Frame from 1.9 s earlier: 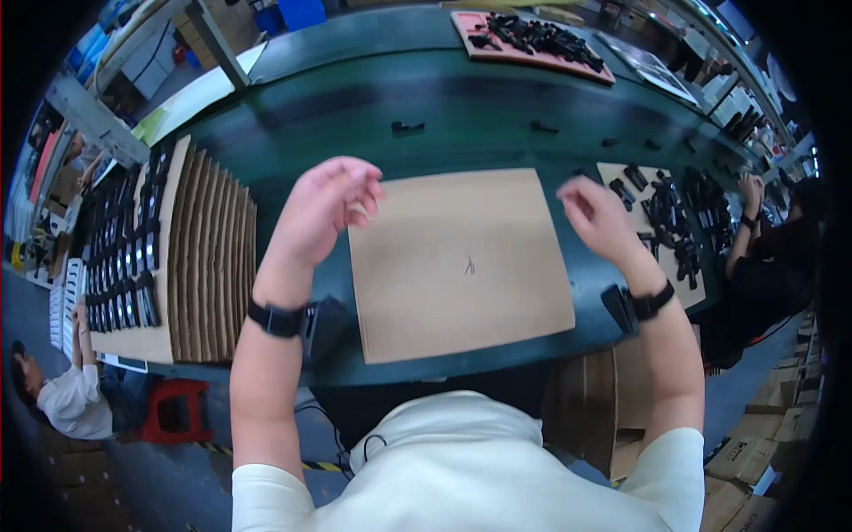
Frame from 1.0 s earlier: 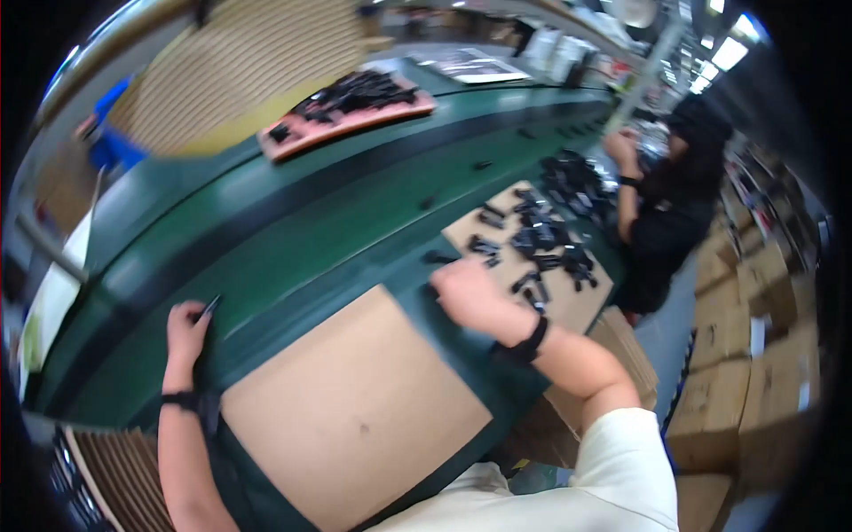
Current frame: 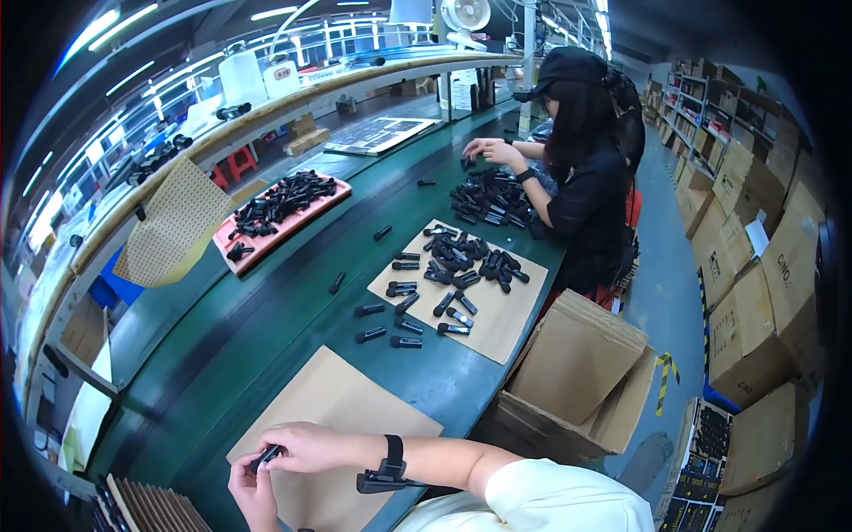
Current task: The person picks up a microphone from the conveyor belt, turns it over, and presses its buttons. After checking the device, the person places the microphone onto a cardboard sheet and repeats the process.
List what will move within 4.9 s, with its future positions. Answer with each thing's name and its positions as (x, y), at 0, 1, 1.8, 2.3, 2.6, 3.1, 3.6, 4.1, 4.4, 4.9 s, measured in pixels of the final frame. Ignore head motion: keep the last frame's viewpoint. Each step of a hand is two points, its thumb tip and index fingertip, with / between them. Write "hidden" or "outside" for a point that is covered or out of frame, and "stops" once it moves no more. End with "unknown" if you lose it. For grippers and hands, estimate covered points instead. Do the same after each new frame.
small black microphone: (265, 458) (266, 459) (266, 466) (270, 465) (266, 467) (244, 472) (226, 464) stops
small black microphone: (337, 282) (337, 282) (337, 282) (337, 282) (337, 282) (337, 282) (337, 282) (337, 282) (337, 282) (265, 358)
left hand: (261, 462)/(257, 456) (292, 478)/(276, 467) (292, 478)/(275, 465) (300, 477)/(283, 465) (302, 478)/(283, 466) (285, 477)/(269, 470) (302, 493)/(283, 484) (312, 500)/(281, 472) (311, 496)/(279, 469) (307, 493)/(278, 471)
right hand: (271, 465)/(267, 454) (298, 469)/(283, 456) (298, 471)/(282, 458) (297, 473)/(284, 460) (293, 475)/(279, 459) (266, 455)/(266, 458) (246, 448)/(244, 440) (247, 448)/(247, 440) (245, 446)/(246, 437) (256, 361)/(246, 354)

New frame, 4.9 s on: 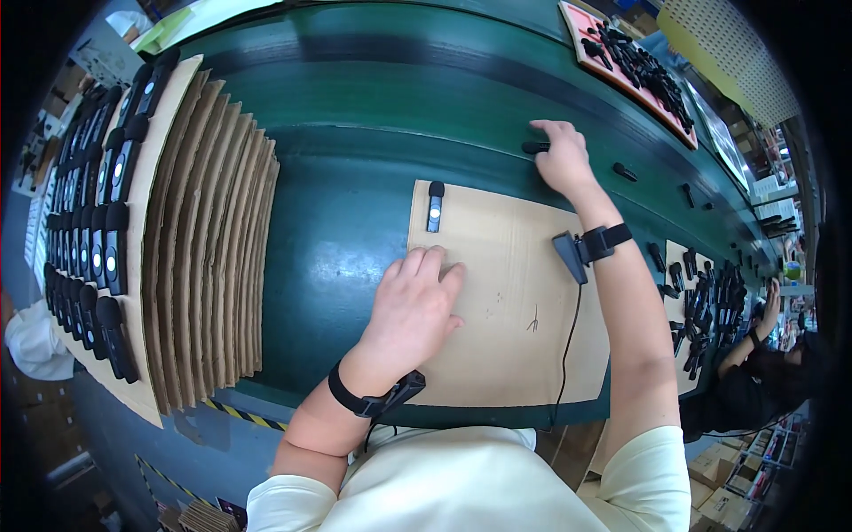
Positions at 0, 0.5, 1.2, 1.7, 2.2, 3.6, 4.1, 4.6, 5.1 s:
small black microphone: (537, 148) (477, 257) (475, 294) (474, 309) (475, 311) (452, 231) (457, 208) stops
small black microphone: (624, 172) (624, 172) (624, 172) (624, 172) (624, 172) (624, 172) (624, 172) (499, 123) (488, 287)
left hand: (452, 317)/(461, 269) (462, 282)/(459, 243) (473, 310)/(473, 279) (476, 320)/(476, 292) (476, 320)/(476, 296) (451, 304)/(443, 287) (450, 304)/(444, 284) (452, 299)/(447, 276) (478, 306)/(480, 268)
right hand: (537, 143)/(536, 126) (502, 265)/(499, 233) (487, 309)/(501, 281) (482, 325)/(499, 292) (481, 327)/(499, 296) (466, 256)/(458, 238) (475, 218)/(472, 196) (510, 135)/(513, 120) (509, 301)/(512, 271)

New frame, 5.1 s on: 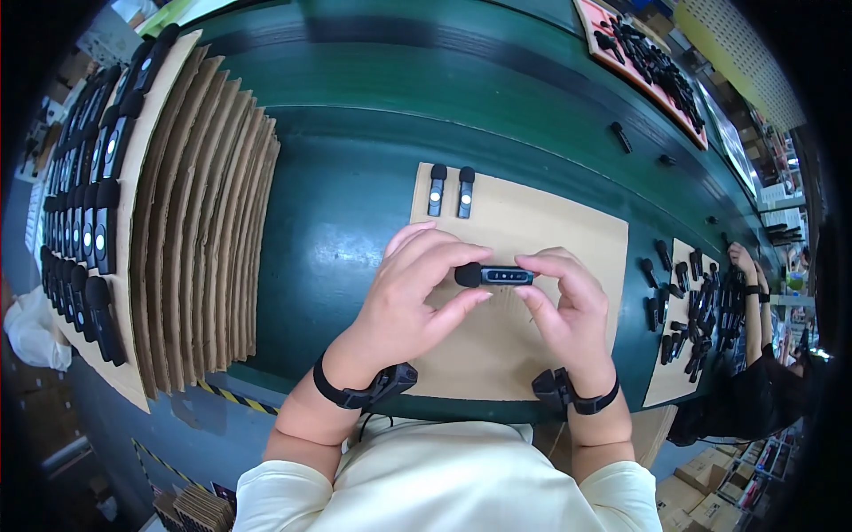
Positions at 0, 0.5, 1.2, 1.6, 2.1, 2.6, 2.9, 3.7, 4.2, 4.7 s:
small black microphone: (494, 275) (498, 297) (498, 284) (497, 213) (492, 193) stops
small black microphone: (622, 137) (622, 137) (622, 137) (622, 137) (622, 137) (554, 102) (551, 104) (501, 302) (490, 307) (498, 304)
left hand: (481, 295)/(486, 255) (485, 310)/(494, 280) (483, 295)/(482, 270) (464, 303)/(460, 278) (463, 304)/(463, 277) (463, 305)/(460, 279) (463, 301)/(464, 272) (486, 313)/(490, 283) (490, 319)/(492, 288) (490, 316)/(495, 290)
right hand: (514, 292)/(519, 260) (509, 308)/(519, 284) (509, 296)/(516, 276) (509, 236)/(508, 222) (499, 227)/(500, 217) (558, 123)/(566, 112) (555, 120)/(562, 110) (519, 316)/(526, 282) (514, 318)/(520, 293) (509, 316)/(517, 296)

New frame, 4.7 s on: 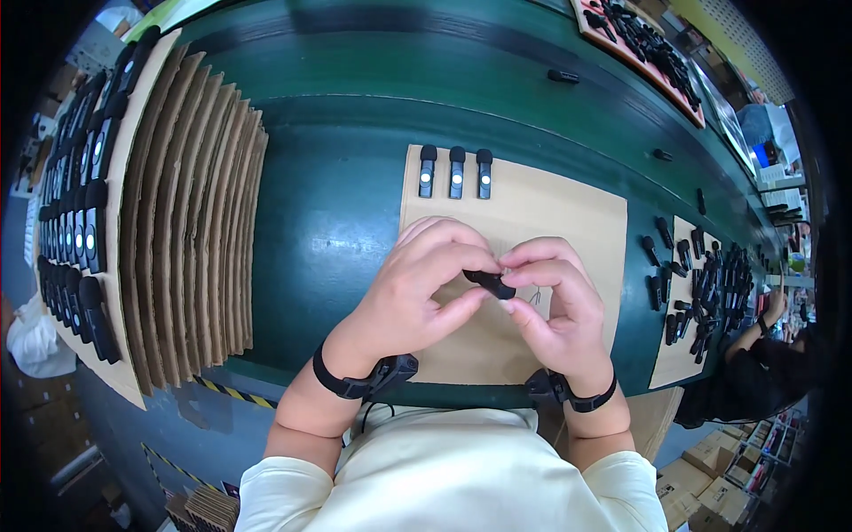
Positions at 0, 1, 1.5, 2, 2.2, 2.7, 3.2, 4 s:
small black microphone: (490, 282) (509, 180) stops
small black microphone: (563, 76) (563, 76) (563, 76) (563, 76) (563, 76) (531, 36) (657, 231) (535, 279)
small black microphone: (662, 154) (662, 154) (662, 154) (628, 132) (630, 130) (637, 119) (688, 272) (618, 302)
left hand: (486, 298)/(489, 271) (460, 289)/(459, 261) (472, 270)/(472, 240) (424, 57)/(419, 50) (433, 52)/(431, 40) (418, 49)/(415, 41) (476, 209)/(459, 202) (497, 296)/(506, 266)
right hand: (505, 297)/(512, 276) (517, 212)/(516, 201) (572, 198)/(576, 182) (622, 152)/(623, 135) (623, 143)/(616, 126) (602, 137)/(600, 122) (557, 253)/(564, 209) (528, 295)/(537, 273)

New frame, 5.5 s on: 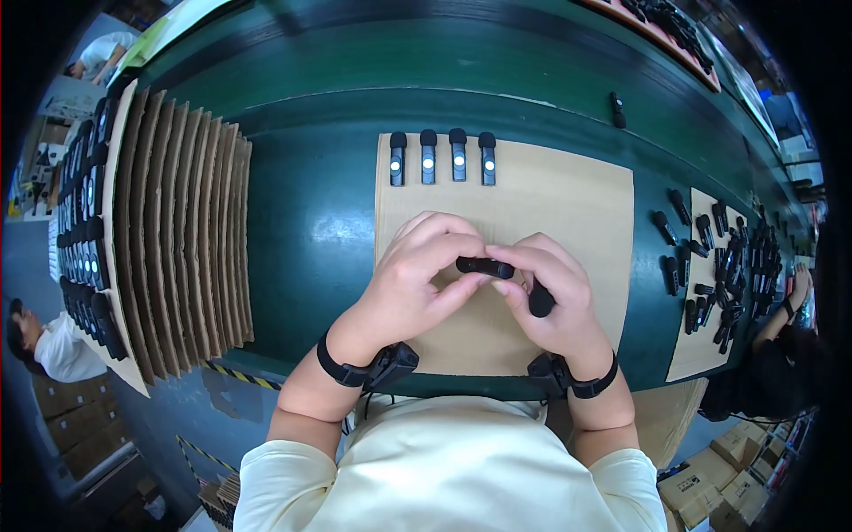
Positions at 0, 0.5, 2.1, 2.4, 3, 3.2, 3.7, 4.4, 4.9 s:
small black microphone: (485, 267) (518, 191) (517, 161) stops
small black microphone: (541, 298) (536, 234) (495, 266) (491, 264) (489, 269) (489, 270) (493, 277) (551, 199) (545, 169)
left hand: (478, 280)/(481, 254) (465, 276)/(463, 247) (474, 283)/(474, 252) (473, 281)/(476, 249) (474, 281)/(482, 256) (473, 281)/(482, 256) (475, 281)/(480, 256) (469, 295)/(476, 265) (469, 296)/(476, 267)
right hand: (499, 280)/(495, 257) (534, 221)/(531, 199) (494, 279)/(502, 252) (495, 285)/(501, 253) (494, 280)/(501, 255) (494, 279)/(502, 256) (494, 284)/(505, 263) (561, 225)/(559, 208) (552, 200)/(550, 181)

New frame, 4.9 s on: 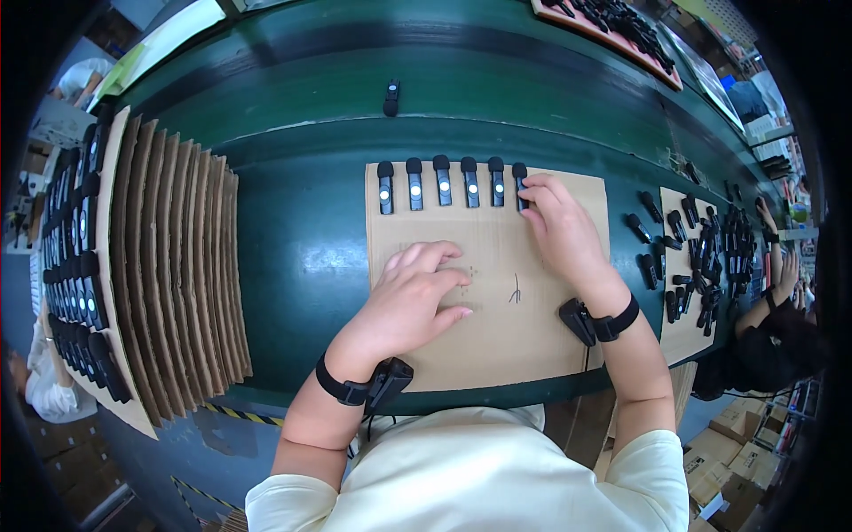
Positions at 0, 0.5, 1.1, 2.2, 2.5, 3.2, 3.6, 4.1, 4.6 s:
small black microphone: (391, 98) (391, 98) (339, 101) (534, 288) (522, 283) (514, 287) (512, 287) (524, 285) (556, 201)
left hand: (461, 313)/(464, 286) (447, 282)/(445, 261) (329, 117)/(315, 117) (475, 302)/(474, 272) (472, 301)/(474, 271) (471, 302)/(477, 276) (472, 301)/(471, 276) (476, 302)/(480, 271) (474, 307)/(473, 279)
right hand: (530, 215)/(527, 197) (486, 290)/(480, 269) (480, 280)/(477, 274) (490, 302)/(497, 274) (489, 299)/(497, 269) (491, 298)/(498, 276) (492, 304)/(501, 281) (494, 298)/(502, 275) (555, 223)/(559, 205)

